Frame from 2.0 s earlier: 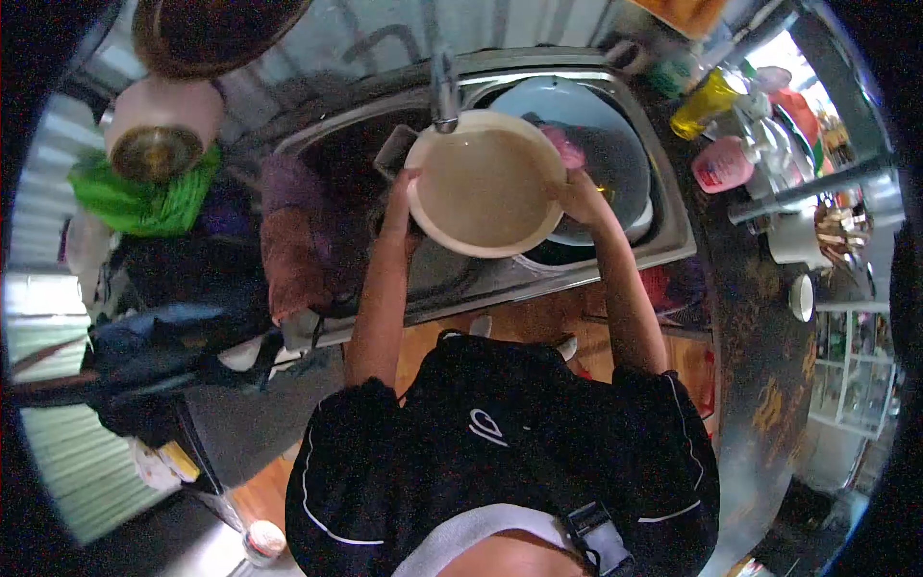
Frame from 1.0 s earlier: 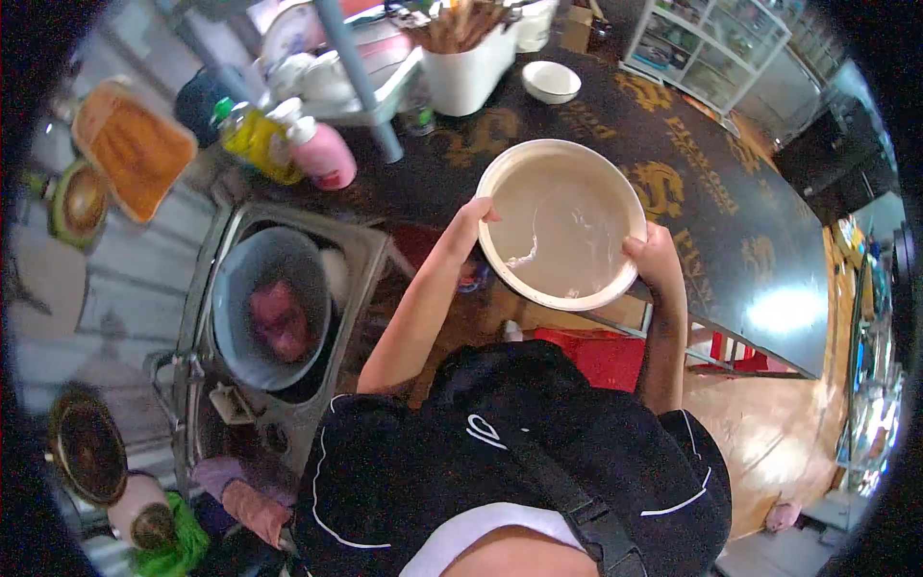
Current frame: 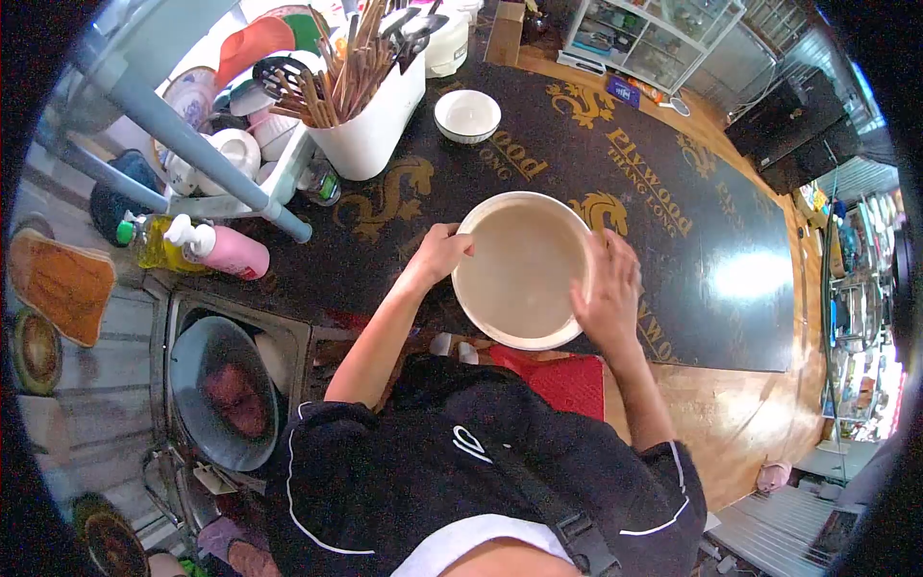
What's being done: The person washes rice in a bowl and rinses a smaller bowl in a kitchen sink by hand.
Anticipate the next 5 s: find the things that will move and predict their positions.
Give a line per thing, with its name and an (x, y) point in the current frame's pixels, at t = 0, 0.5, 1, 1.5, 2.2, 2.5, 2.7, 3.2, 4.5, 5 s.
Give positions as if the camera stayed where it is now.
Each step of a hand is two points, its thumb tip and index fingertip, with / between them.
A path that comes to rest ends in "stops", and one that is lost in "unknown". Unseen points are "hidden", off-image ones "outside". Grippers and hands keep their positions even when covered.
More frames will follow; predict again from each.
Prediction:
left hand: (469, 243)/(466, 251) (468, 237)/(476, 221) (472, 238)/(480, 215) (477, 237)/(477, 215) (515, 274)/(522, 265) (506, 277)/(499, 273) (525, 257)/(517, 259) (523, 231)/(511, 233) (503, 273)/(502, 270) (525, 250)/(520, 255)
right hand: (581, 280)/(592, 247) (519, 283)/(524, 253) (512, 324)/(507, 295) (501, 291)/(497, 276) (515, 317)/(510, 291) (512, 289)/(499, 285) (515, 265)/(502, 267) (534, 243)/(522, 256) (531, 282)/(528, 281) (521, 258)/(516, 269)

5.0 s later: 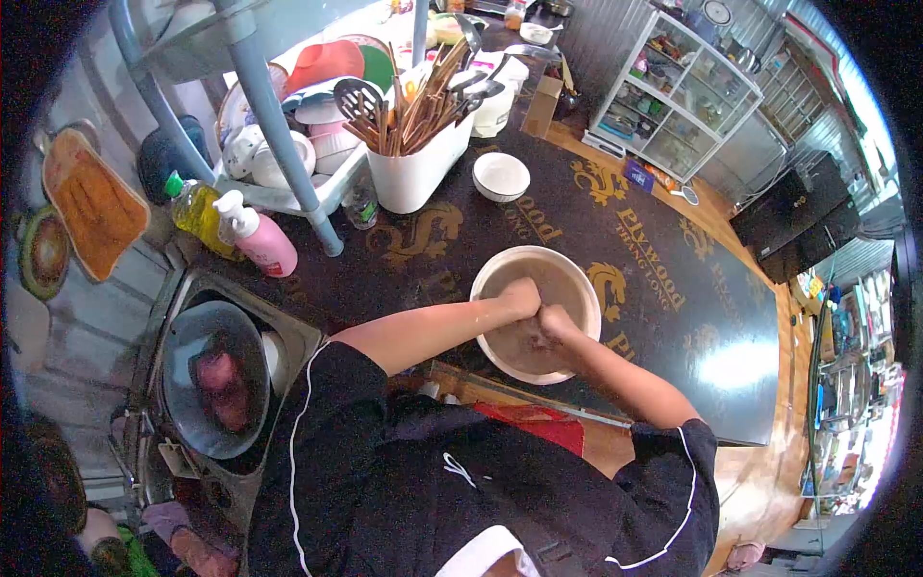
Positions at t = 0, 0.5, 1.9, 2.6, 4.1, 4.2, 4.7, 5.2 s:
left hand: (534, 301)/(528, 305) (523, 287)/(521, 289) (533, 299)/(527, 303) (536, 291)/(527, 289) (535, 284)/(524, 284) (539, 287)/(524, 290) (517, 313)/(514, 300) (541, 328)/(535, 329)
right hand: (528, 309)/(522, 319) (548, 308)/(551, 311) (535, 305)/(529, 309) (537, 327)/(544, 316) (538, 292)/(544, 304) (542, 284)/(546, 302) (545, 324)/(548, 318) (529, 322)/(523, 325)

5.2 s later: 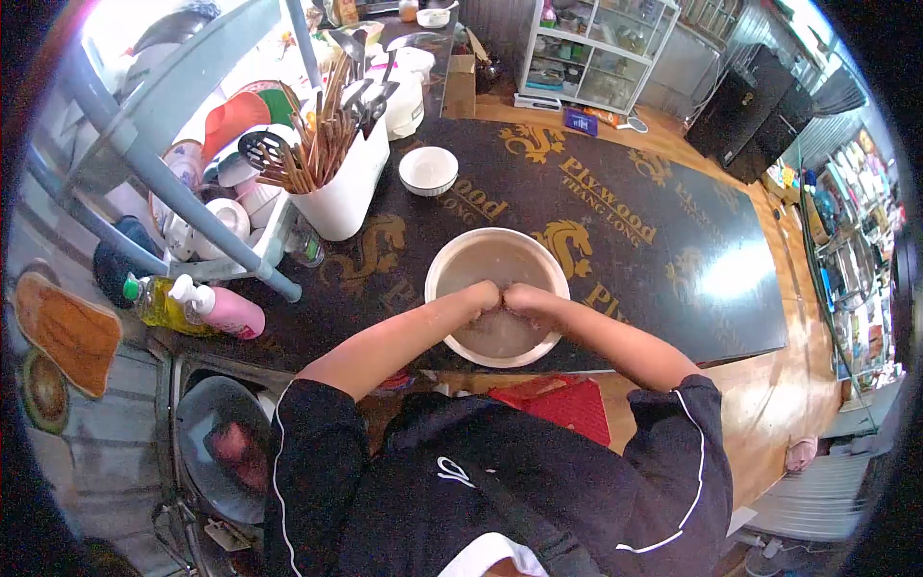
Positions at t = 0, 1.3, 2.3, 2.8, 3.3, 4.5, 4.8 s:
left hand: (509, 308)/(505, 310) (487, 274)/(482, 273) (493, 269)/(498, 278) (500, 264)/(494, 279) (490, 269)/(482, 268) (499, 253)/(494, 266) (499, 257)/(494, 276)
right hand: (498, 305)/(494, 309) (508, 283)/(512, 283) (496, 268)/(498, 277) (496, 274)/(495, 282) (498, 271)/(504, 276) (503, 254)/(506, 271) (495, 267)/(501, 276)

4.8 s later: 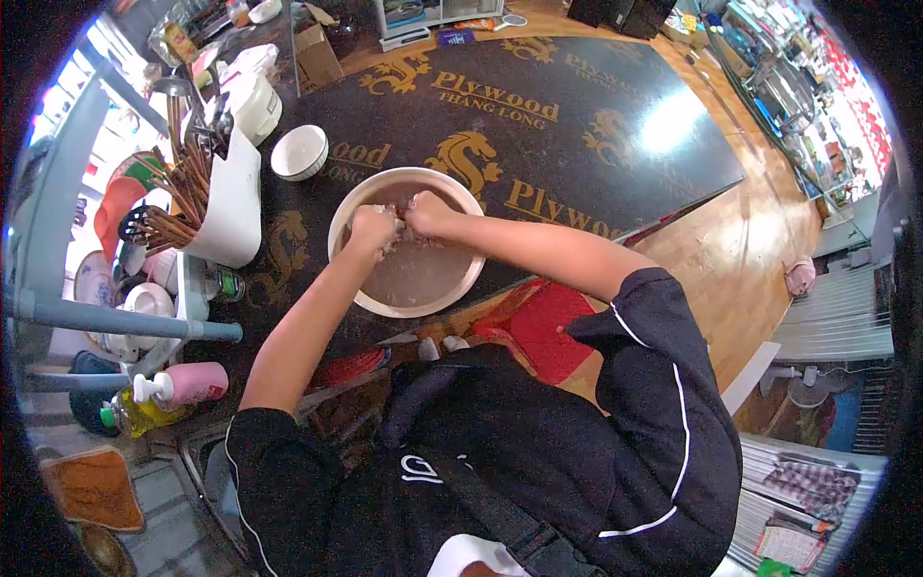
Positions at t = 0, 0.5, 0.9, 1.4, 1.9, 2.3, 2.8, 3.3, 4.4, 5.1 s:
left hand: (395, 202)/(400, 222) (391, 218)/(385, 224) (396, 253)/(391, 255) (401, 211)/(401, 218) (389, 220)/(386, 225) (395, 254)/(395, 255) (395, 235)/(395, 235) (418, 227)/(415, 226) (372, 240)/(370, 243) (416, 220)/(414, 220)
right hand: (397, 213)/(409, 218) (404, 229)/(407, 224) (425, 254)/(432, 254) (405, 211)/(411, 216) (407, 215)/(409, 209) (426, 247)/(425, 244) (430, 246)/(434, 243) (441, 232)/(444, 227) (381, 247)/(381, 241) (431, 224)/(431, 221)

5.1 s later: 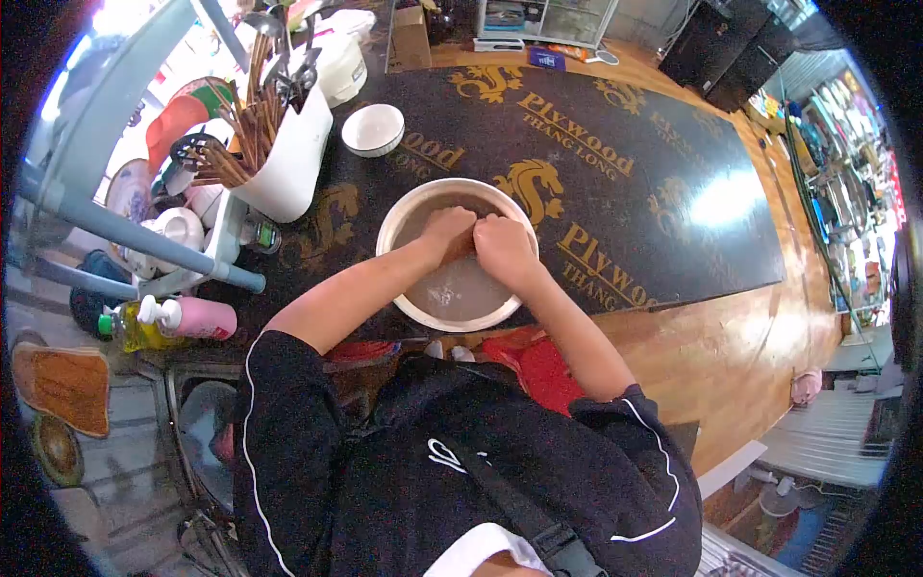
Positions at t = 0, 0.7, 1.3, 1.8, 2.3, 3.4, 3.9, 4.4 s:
left hand: (470, 233)/(467, 233) (427, 246)/(425, 248) (427, 250)/(424, 253) (464, 192)/(462, 202) (463, 206)/(458, 216) (432, 216)/(443, 222) (446, 237)/(441, 235) (449, 249)/(433, 240)
right hand: (484, 243)/(486, 240) (446, 246)/(449, 242) (446, 243)/(446, 241) (468, 220)/(455, 208) (471, 230)/(465, 224) (459, 242)/(460, 244) (468, 250)/(479, 246) (461, 256)/(459, 238)

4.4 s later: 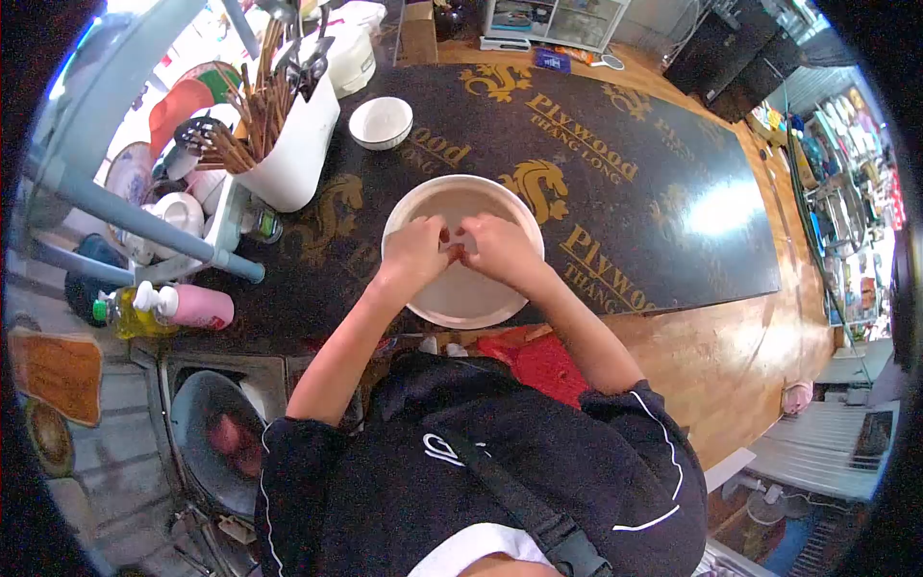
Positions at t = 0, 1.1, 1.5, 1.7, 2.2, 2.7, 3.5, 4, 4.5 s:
large cream bowl of rice: (463, 252) (463, 252) (460, 253) (461, 254) (408, 307) (299, 468) (279, 540) (273, 542) (270, 540)
left hand: (456, 246)/(440, 236) (427, 240)/(411, 213) (409, 286)/(370, 261) (410, 287)/(395, 266) (357, 373)/(336, 347) (299, 516)/(269, 503) (302, 571)/(283, 565) stops
right hand: (467, 253)/(466, 235) (477, 259)/(477, 244) (527, 230)/(546, 229) (520, 234)/(530, 235) (458, 262)/(457, 263) (287, 448)/(292, 441) (241, 534)/(249, 528) (234, 539)/(242, 532) (225, 538)/(233, 532)

